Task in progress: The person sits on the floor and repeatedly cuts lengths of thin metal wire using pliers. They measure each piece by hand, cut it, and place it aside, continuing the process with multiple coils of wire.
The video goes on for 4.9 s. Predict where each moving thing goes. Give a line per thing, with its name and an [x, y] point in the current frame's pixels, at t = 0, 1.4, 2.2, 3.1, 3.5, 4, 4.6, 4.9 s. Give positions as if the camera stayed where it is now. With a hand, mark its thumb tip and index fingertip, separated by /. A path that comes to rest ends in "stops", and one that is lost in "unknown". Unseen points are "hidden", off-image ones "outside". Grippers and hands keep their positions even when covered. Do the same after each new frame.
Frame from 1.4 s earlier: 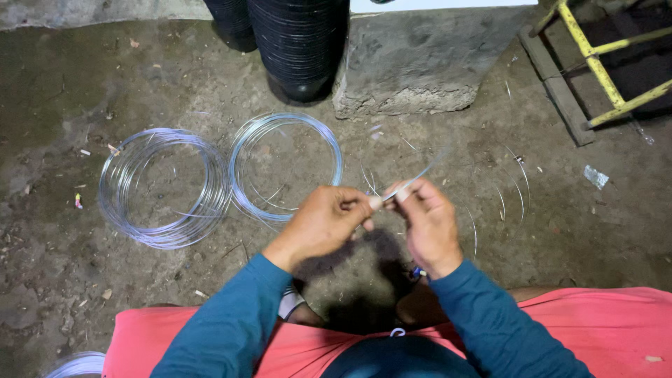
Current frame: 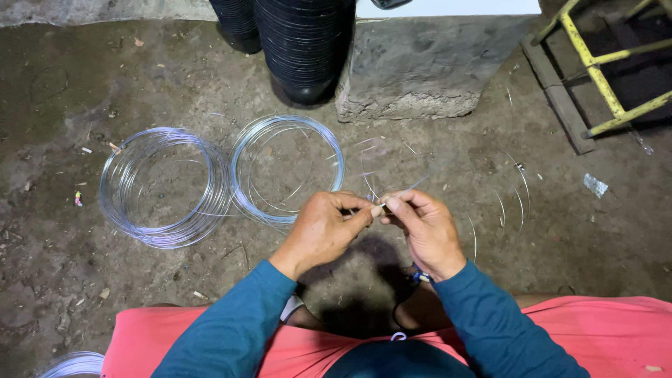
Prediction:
blue-handled pliers: [418, 276] [418, 276] hidden [413, 270] [413, 247] [428, 223] stops
curved measuring wire: [373, 178] [387, 186] [405, 189] [417, 182] [416, 177] [420, 181] [428, 190] [430, 193]
left hand: [374, 211]/[375, 212] [366, 199]/[369, 199] [390, 202]/[391, 203] [402, 194]/[402, 196] [400, 191]/[400, 195] [403, 194]/[403, 197] [410, 203]/[410, 206] [412, 206]/[411, 210]
right hand: [393, 203]/[385, 202] [416, 195]/[407, 184] [413, 275]/[417, 262] [416, 269]/[419, 264] [418, 256]/[429, 252] [420, 235]/[413, 246] [418, 234]/[425, 243] [420, 233]/[428, 239]

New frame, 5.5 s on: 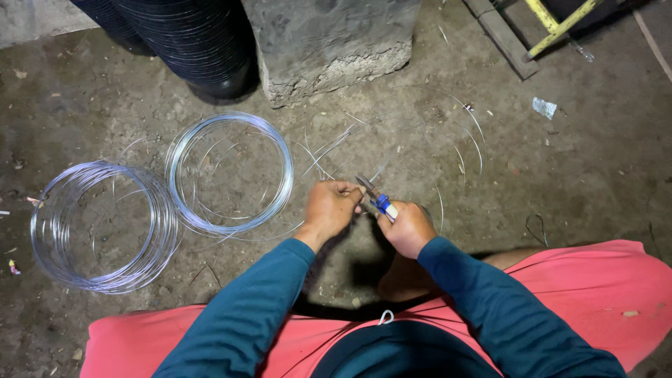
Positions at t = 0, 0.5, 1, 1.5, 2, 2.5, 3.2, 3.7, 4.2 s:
blue-handled pliers: [379, 200] [389, 231] [393, 241] stops
curved measuring wire: [378, 173] [374, 170] [370, 196] [403, 157] [406, 103] [422, 31] [428, 92] [426, 103] [405, 60]
curved length of silver wire: [376, 175] [372, 173] [368, 198] [403, 163] [396, 107] [473, 121] [473, 121] [473, 121] hidden
left hand: [363, 189]/[363, 194] [357, 189]/[356, 193] [355, 205]/[358, 203] [348, 192]/[351, 191] [278, 168]/[286, 165] [287, 198]/[286, 198] [204, 174]/[201, 173] [257, 203]/[259, 200] [231, 194]/[229, 191]
right hand: [379, 215]/[388, 220] [396, 240]/[404, 231] [383, 185]/[376, 181] [402, 180]/[395, 178] [476, 178]/[475, 186] [458, 136]/[453, 136] [471, 166]/[467, 166] [441, 132]/[434, 132] [443, 123]/[437, 125]

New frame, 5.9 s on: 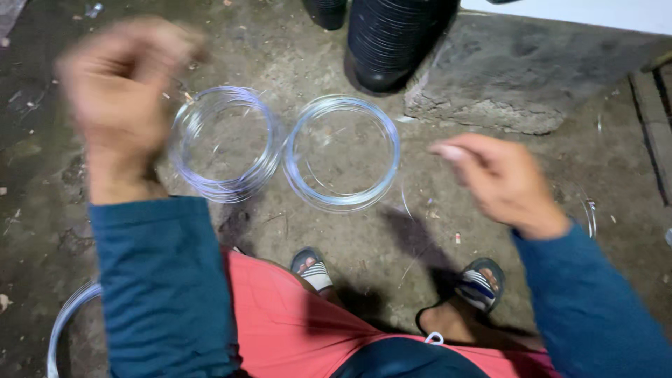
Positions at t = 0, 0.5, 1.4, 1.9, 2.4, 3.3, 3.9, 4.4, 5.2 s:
curved measuring wire: hidden [569, 150] [404, 168] [395, 76] [393, 74] [400, 71] [417, 64] [421, 78] [304, 43]
curved length of silver wire: hidden hidden [349, 138] [360, 151] [372, 146] [407, 187] [427, 154] [425, 159] [301, 39]
right hand: [451, 155]/[438, 152] [570, 184]/[547, 182] [405, 207]/[393, 194] [415, 208]/[406, 196] [408, 211]/[402, 195] [404, 209]/[394, 224] [451, 170]/[454, 129] [440, 167]/[431, 147] [367, 175]/[357, 166]

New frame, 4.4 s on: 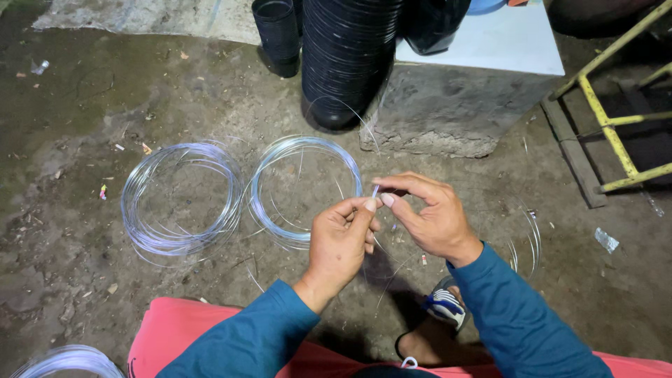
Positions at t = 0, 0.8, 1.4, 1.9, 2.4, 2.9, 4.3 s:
curved measuring wire: [362, 123] [256, 100] [204, 68] [146, 31] [248, 138] [233, 31] [309, 144]
curved length of silver wire: [375, 191] [254, 97] [201, 65] [142, 28] [250, 144] [227, 32] [310, 147]
left hand: [372, 206]/[382, 205] [259, 116]/[273, 109] [310, 122]/[330, 106] [181, 69]/[212, 64] outside [254, 149]/[238, 141] [320, 164]/[335, 165]
right hand: [388, 198]/[378, 181] [324, 211]/[315, 202] outside/[246, 3] [216, 31]/[193, 52] [229, 105]/[217, 113] [251, 82]/[242, 90] [325, 197]/[321, 200]

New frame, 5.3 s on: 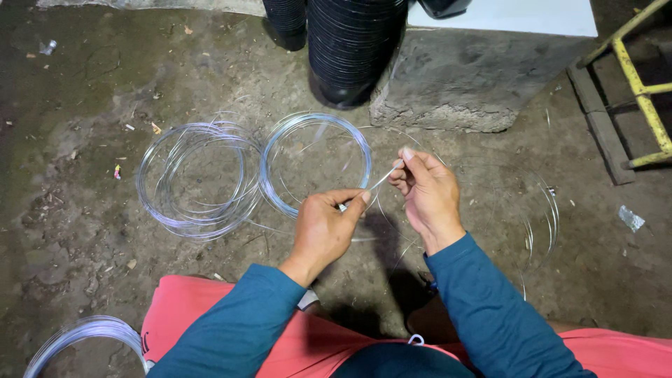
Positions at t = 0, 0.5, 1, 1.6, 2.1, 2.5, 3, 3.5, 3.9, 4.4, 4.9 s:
blue-handled pliers: [430, 283] [430, 283] [430, 283] [430, 283] [430, 283] [430, 283] [430, 283] [430, 283] [427, 277] [412, 240] [413, 227]
curved measuring wire: [384, 177] [396, 168] [384, 179] [391, 180] [395, 184] [392, 190] [399, 189] [397, 188] [398, 184] [392, 184] [393, 188]
curved length of silver wire: [382, 180] [394, 170] [381, 180] [389, 181] [392, 185] [390, 190] stops
left hand: [365, 198]/[364, 196] [364, 191]/[363, 203] [346, 195]/[345, 198] [372, 196]/[371, 191] [373, 196]/[371, 198] [377, 199]/[377, 198] [382, 201]/[383, 202] [380, 194]/[381, 197] [385, 197]/[386, 200] [386, 199]/[387, 203] [392, 210]/[392, 213]
right hand: [409, 154]/[402, 156] [385, 180]/[379, 183] [435, 155]/[430, 159] [418, 165]/[414, 170] [416, 170]/[411, 176] [408, 184]/[407, 176] [372, 251]/[364, 247] [441, 289]/[439, 279] [433, 281]/[437, 278] [409, 258]/[398, 265] [406, 244]/[411, 256]

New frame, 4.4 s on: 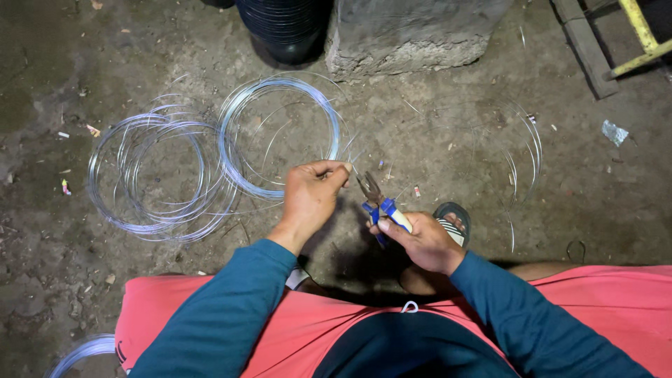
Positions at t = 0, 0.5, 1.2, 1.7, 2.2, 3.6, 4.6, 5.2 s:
blue-handled pliers: [382, 207] [378, 196] [378, 197] [389, 214] hidden [418, 237] [418, 237] hidden
loose coil of silver wire: [160, 175] [160, 175] [160, 175] [160, 175] [160, 175] [160, 175] [133, 173] [142, 172]
curved measuring wire: [352, 149] [354, 153] [371, 171] [365, 162] [373, 170] [500, 104] hidden [343, 230]
curved length of silver wire: [352, 153] [353, 156] [371, 172] [363, 164] [371, 172] [510, 114] [497, 172] hidden
left hand: [348, 168]/[350, 171] [356, 179]/[358, 181] [356, 185]/[358, 186] [349, 177]/[349, 181] [353, 186]/[355, 189] [293, 142]/[299, 145] [186, 128]/[204, 127] outside
right hand: [384, 224]/[376, 232] [376, 212]/[385, 222] [377, 213]/[388, 224] [390, 231]/[384, 232] [391, 217]/[389, 207] [507, 184]/[502, 184] [344, 154]/[335, 149] [394, 239]/[378, 234]

